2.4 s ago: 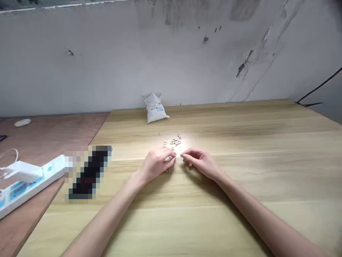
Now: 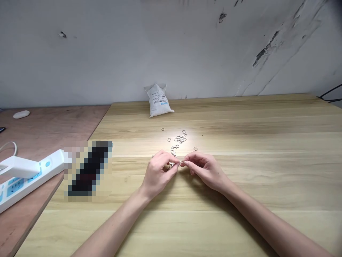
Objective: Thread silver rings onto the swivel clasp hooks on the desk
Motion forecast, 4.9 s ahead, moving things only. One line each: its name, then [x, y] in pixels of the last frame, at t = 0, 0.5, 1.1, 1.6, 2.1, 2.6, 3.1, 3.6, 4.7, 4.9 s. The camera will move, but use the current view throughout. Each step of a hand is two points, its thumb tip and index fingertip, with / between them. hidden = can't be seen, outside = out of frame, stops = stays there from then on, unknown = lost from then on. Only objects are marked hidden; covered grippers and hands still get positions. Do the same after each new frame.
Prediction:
large silver ring: [182, 164] [182, 164] [181, 167] [182, 168] [182, 170] [182, 192] stops
left hand: [178, 163]/[181, 166] [178, 163]/[181, 166] [179, 166]/[182, 167] [178, 166]/[181, 168] [178, 168]/[181, 169] [179, 168]/[182, 170] [178, 167]/[183, 168] [179, 167]/[182, 169] [181, 170]/[181, 173] [180, 170]/[180, 174]
right hand: [185, 163]/[184, 165] [185, 163]/[184, 165] [183, 166]/[184, 171] [183, 168]/[184, 171] [183, 168]/[184, 171] [183, 168]/[184, 173] [184, 166]/[183, 167] [184, 166]/[181, 167] [184, 167]/[182, 169] [184, 167]/[182, 170]

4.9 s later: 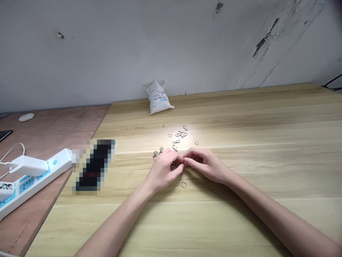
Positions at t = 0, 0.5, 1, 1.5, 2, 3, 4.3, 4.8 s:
left hand: [181, 164]/[182, 167] [182, 165]/[182, 168] [181, 165]/[182, 168] [181, 160]/[183, 162] [181, 159]/[182, 160] [184, 161]/[184, 163] stops

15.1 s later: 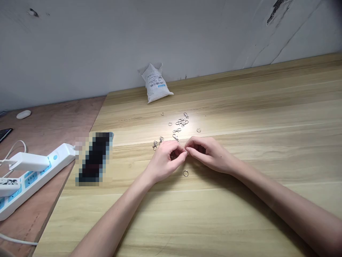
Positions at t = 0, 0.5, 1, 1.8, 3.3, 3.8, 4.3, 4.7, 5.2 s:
left hand: [187, 153]/[186, 158] [187, 153]/[185, 158] [186, 154]/[184, 158] [186, 154]/[184, 159] [186, 151]/[187, 154] [185, 149]/[186, 152] [185, 148]/[187, 150] [185, 148]/[186, 151] [180, 148]/[182, 150]
right hand: [188, 150]/[188, 155] [188, 150]/[188, 155] [188, 150]/[188, 155] [187, 151]/[188, 155] [189, 147]/[187, 150] [188, 147]/[183, 147] [190, 146]/[186, 147] [190, 146]/[186, 148] [187, 146]/[182, 147]

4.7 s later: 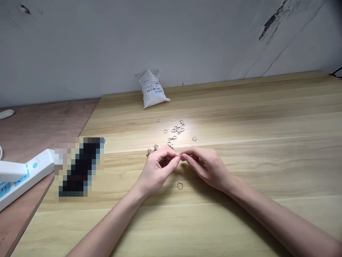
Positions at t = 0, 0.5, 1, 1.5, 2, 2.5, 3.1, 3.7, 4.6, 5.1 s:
small silver ring: [180, 156] [178, 156] [160, 143] [156, 143] [157, 141] [156, 138] [154, 135] stops
silver swivel clasp hook: hidden hidden [169, 160] [169, 160] [173, 158] [176, 154] [180, 152] [178, 153] [176, 159] [177, 158]
left hand: [180, 158]/[181, 162] [175, 158]/[177, 160] [158, 146]/[158, 149] [154, 145]/[155, 149] [156, 145]/[156, 148] [151, 146]/[152, 148] [143, 145]/[144, 148] [151, 147]/[152, 152] [172, 158]/[174, 163] [174, 158]/[177, 161]
right hand: [185, 156]/[181, 158] [183, 157]/[177, 157] [202, 136]/[199, 137] [179, 160]/[175, 154] [179, 157]/[177, 155] [181, 154]/[182, 157] [185, 154]/[183, 156] [182, 153]/[181, 154] [179, 158]/[180, 165] [179, 160]/[178, 162]

